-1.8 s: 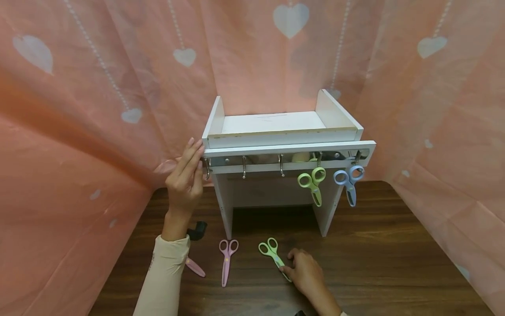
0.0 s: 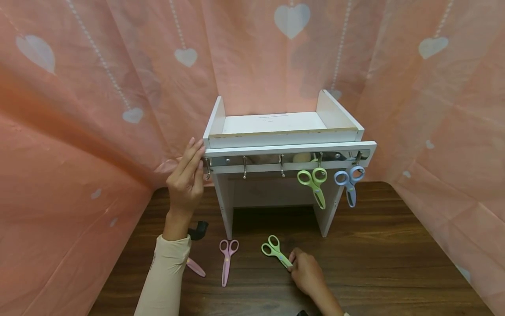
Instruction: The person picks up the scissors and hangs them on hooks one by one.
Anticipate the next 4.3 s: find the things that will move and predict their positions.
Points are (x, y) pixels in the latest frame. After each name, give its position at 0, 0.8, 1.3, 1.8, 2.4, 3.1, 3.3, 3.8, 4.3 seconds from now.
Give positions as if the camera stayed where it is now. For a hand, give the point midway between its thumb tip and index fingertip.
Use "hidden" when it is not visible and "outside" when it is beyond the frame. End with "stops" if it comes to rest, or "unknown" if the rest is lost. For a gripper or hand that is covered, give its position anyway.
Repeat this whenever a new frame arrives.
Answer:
light green scissors: (279, 254) (287, 231) (288, 224) (294, 215) (292, 207) (291, 200) stops
right hand: (294, 266) (303, 245) (306, 237) (312, 230) (311, 222) (308, 215) (308, 213) (306, 211) (303, 209)

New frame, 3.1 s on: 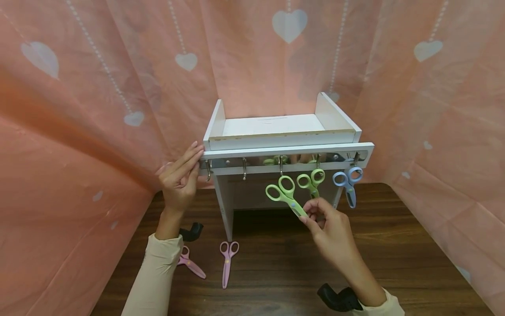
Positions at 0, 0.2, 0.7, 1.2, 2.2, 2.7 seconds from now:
light green scissors: (290, 201) (290, 199) (289, 198) (288, 198) (284, 193) (277, 190)

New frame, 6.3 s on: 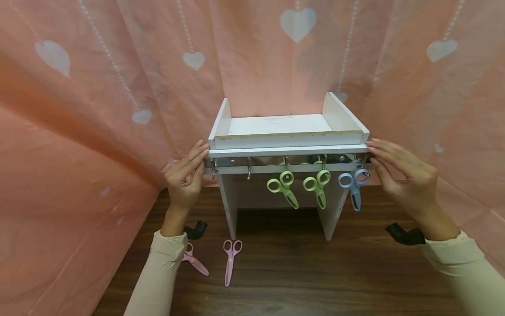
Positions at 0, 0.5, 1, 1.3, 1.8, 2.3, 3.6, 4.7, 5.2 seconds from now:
left hand: (210, 155) (210, 154) (206, 155) (199, 163) (198, 181) (212, 203) (229, 243) (233, 266) (233, 270)

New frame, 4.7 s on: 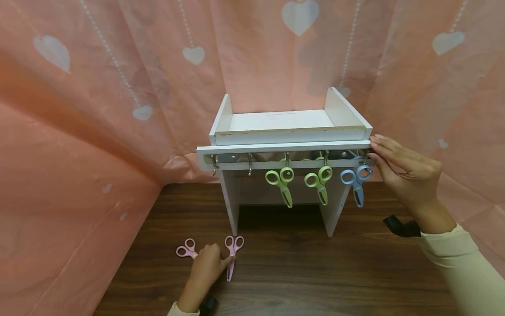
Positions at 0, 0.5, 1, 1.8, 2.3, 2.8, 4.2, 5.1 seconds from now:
pink scissors: (232, 255) (233, 255) (232, 254) (232, 257) (231, 254) (232, 249) (237, 241) (237, 235)
left hand: (234, 262) (235, 266) (230, 265) (233, 267) (234, 266) (236, 259) (241, 252) (243, 246)

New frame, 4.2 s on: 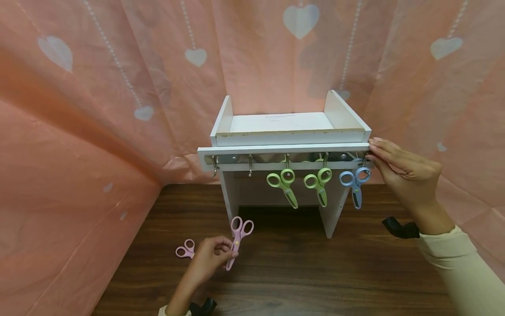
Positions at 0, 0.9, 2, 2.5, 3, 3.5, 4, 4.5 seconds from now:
pink scissors: (237, 241) (238, 234) (237, 221) (239, 216) (240, 212) (240, 206) (239, 201) (241, 198)
left hand: (241, 252) (242, 246) (243, 233) (245, 228) (247, 224) (246, 218) (246, 213) (247, 209)

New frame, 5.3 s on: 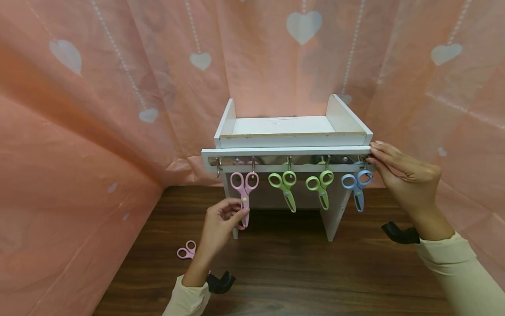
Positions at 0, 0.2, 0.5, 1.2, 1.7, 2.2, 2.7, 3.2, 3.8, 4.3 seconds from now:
pink scissors: (245, 197) (246, 196) (247, 196) (251, 195) (253, 190) stops
left hand: (252, 208) (253, 207) (254, 205) (260, 207) (260, 208) (257, 214) (250, 219) (242, 229) (233, 237) (230, 241)

